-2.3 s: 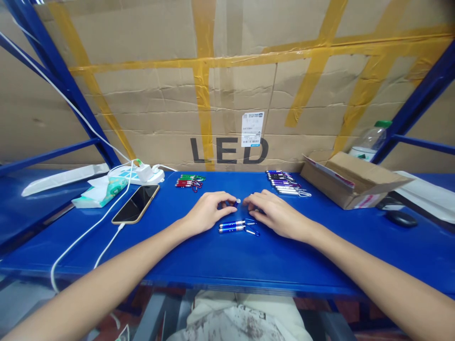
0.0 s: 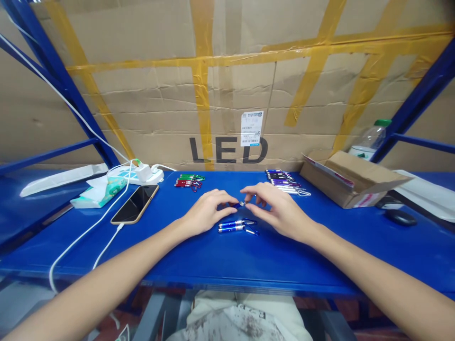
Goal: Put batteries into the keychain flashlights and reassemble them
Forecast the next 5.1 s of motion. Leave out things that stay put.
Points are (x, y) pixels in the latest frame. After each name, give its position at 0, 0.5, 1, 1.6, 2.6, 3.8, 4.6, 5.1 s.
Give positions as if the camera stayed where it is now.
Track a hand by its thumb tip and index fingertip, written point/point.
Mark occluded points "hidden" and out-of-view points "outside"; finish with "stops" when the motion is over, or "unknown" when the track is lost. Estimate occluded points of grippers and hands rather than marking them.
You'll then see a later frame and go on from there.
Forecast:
right hand: (249, 204)/(241, 195) (248, 206)/(240, 198) (258, 196)/(250, 191) (253, 206)/(252, 210) (248, 201)/(249, 205) (242, 208)/(247, 211) (246, 203)/(247, 210) (245, 204)/(249, 213)

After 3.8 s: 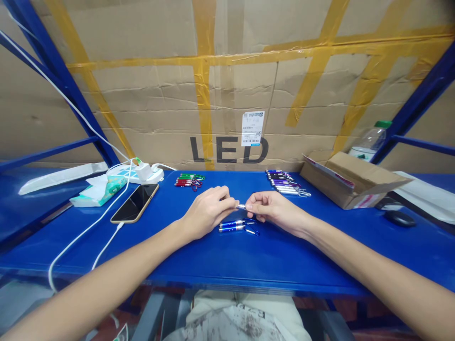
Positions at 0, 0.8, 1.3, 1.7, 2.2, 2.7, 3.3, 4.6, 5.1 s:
blue keychain flashlight: (238, 206) (235, 205) (234, 208) (232, 205) (229, 200) stops
right hand: (242, 207)/(247, 211) (247, 202)/(248, 210) (246, 204)/(250, 213) (255, 190)/(253, 196) (262, 198)/(259, 200) (261, 193)/(257, 196) (259, 199)/(259, 206) (259, 205)/(258, 208) (257, 205)/(259, 207)

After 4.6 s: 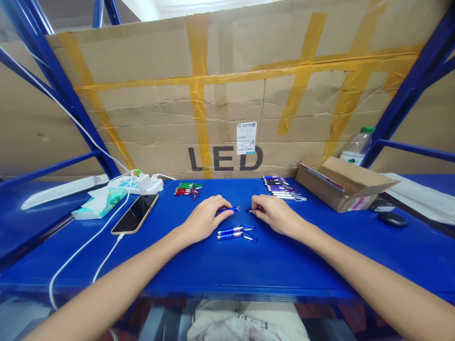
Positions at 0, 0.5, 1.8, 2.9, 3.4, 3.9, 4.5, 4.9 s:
blue carabiner clip: (249, 210) (249, 210) (246, 206) (243, 207) (242, 206) (242, 204) (244, 214) (245, 217)
left hand: (234, 211)/(233, 211) (233, 211)/(232, 211) (234, 212)/(233, 212) (235, 212)/(237, 215) (234, 209)/(236, 213) (233, 207)/(232, 206) (231, 216)/(231, 213) (228, 219)/(229, 217)
right hand: (256, 211)/(255, 214) (254, 211)/(256, 213) (247, 209)/(250, 217) (242, 209)/(250, 224) (242, 209)/(244, 222) (246, 205)/(237, 204) (247, 213)/(243, 214) (247, 218)/(245, 219)

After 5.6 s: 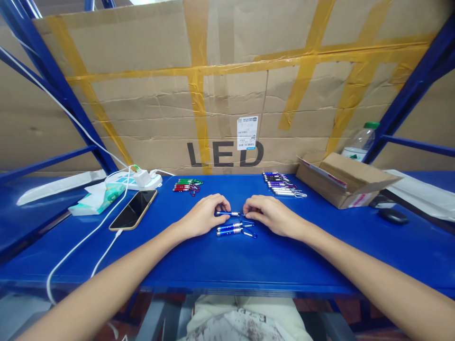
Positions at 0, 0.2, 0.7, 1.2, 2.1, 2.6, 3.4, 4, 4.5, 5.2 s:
blue keychain flashlight: (227, 213) (229, 214) (230, 217) (228, 218) (218, 204) (194, 199) (181, 194) hidden hidden hidden
blue keychain flashlight: (229, 227) (229, 227) (229, 227) (229, 222) (217, 206) (193, 201) (181, 196) hidden hidden hidden
blue keychain flashlight: (229, 232) (229, 232) (229, 232) (230, 227) (216, 209) (193, 203) (180, 199) hidden hidden hidden
blue carabiner clip: (245, 214) (245, 216) (245, 216) (244, 215) (231, 204) (207, 198) hidden hidden hidden hidden
left hand: (228, 216)/(229, 213) (228, 213)/(229, 213) (230, 209)/(231, 212) (238, 236)/(237, 215) (223, 211)/(220, 203) (196, 206)/(196, 201) (174, 198)/(180, 192) (184, 197)/(190, 192) (180, 196)/(185, 190) (183, 194)/(184, 187)
right hand: (247, 213)/(247, 217) (246, 213)/(247, 218) (247, 215)/(243, 214) (250, 213)/(243, 214) (249, 210)/(246, 212) (249, 210)/(247, 212) (249, 210)/(247, 212) (248, 210)/(247, 212) (249, 210)/(247, 212) (259, 196)/(256, 197)

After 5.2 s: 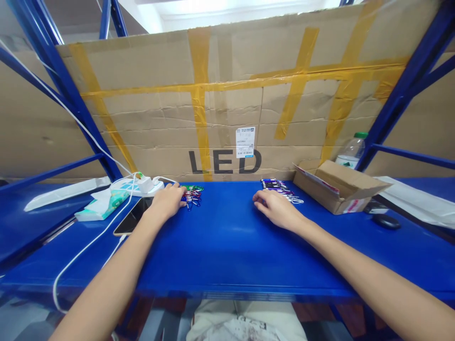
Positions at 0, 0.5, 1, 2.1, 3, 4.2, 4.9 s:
silver keychain flashlight: hidden hidden (248, 215) (237, 216) (236, 214) (237, 218) (234, 214)
silver keychain flashlight: hidden hidden (248, 212) (237, 213) stops
silver keychain flashlight: hidden hidden (248, 209) (236, 210) (235, 208) stops
left hand: (185, 200)/(186, 194) (226, 213)/(230, 207) (228, 216)/(230, 208) (234, 218)/(233, 212) (233, 217)/(236, 210) (232, 218)/(233, 217) (231, 216)/(233, 213)
right hand: (258, 202)/(254, 203) (283, 199)/(276, 194) (251, 213)/(249, 211) (247, 214)/(247, 211) (247, 213)/(250, 214) (246, 217)/(246, 218) (246, 212)/(250, 217)

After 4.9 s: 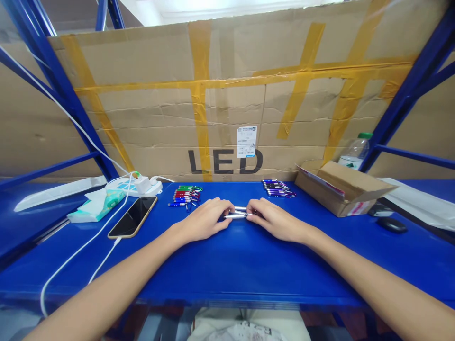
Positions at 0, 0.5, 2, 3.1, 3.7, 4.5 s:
silver keychain flashlight: (235, 217) (233, 207) (233, 210) (235, 213) (237, 210) (237, 209)
left hand: (232, 219)/(234, 215) (234, 209)/(233, 208) (235, 213)/(235, 212) (238, 217)/(241, 214) (239, 214)/(241, 211) (241, 214)/(242, 208)
right hand: (248, 215)/(252, 219) (249, 204)/(249, 211) (248, 212)/(244, 213) (246, 213)/(245, 222) (245, 210)/(249, 219) (248, 208)/(252, 216)

